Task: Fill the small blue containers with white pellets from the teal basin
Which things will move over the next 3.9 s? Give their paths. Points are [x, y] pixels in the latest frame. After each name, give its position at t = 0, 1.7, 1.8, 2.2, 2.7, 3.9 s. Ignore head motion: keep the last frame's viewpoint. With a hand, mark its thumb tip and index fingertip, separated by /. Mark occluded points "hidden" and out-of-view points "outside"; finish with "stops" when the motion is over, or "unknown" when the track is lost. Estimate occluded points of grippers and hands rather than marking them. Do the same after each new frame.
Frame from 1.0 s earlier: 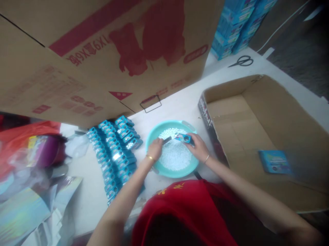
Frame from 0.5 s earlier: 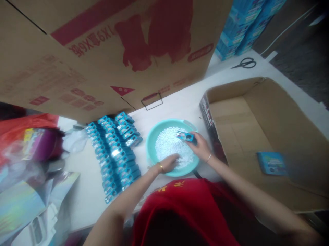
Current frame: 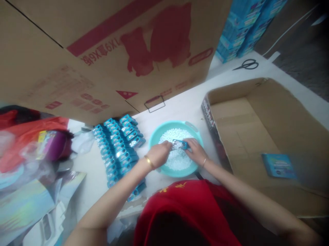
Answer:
small blue container: [180, 145] [141, 148] stops
small blue container: [279, 166] [251, 139] [248, 139] [213, 173] [207, 183] [191, 155]
metal scoop: [174, 146] [139, 145] [138, 145] [177, 136] hidden hidden
left hand: [168, 151]/[172, 150] [141, 149]/[136, 145] [141, 149]/[136, 145] [171, 142]/[174, 139] [177, 164]/[183, 161] [175, 155]/[180, 151]
right hand: [186, 148]/[181, 142] [241, 145]/[264, 128] [244, 144]/[261, 127] [225, 171]/[208, 160] [221, 184]/[204, 174] [194, 160]/[189, 150]

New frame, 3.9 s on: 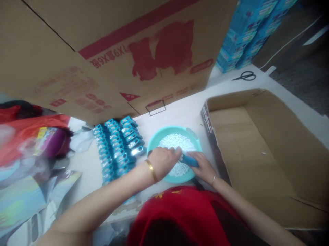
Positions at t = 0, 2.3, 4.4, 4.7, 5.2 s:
small blue container: [188, 159] [189, 148] hidden [186, 147] [182, 152]
metal scoop: hidden hidden hidden [171, 157] [175, 149]
left hand: [173, 157]/[178, 153] [166, 167]/[169, 165] [178, 168]/[180, 163] [168, 163]/[172, 158] [170, 156]/[172, 156]
right hand: [191, 164]/[187, 154] [190, 153]/[191, 146] unknown

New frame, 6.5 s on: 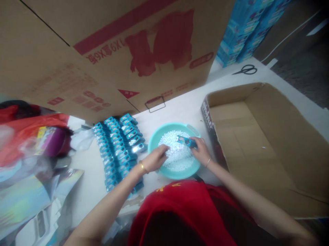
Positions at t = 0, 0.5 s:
right hand: [193, 148]/[189, 139] [188, 151]/[184, 144]

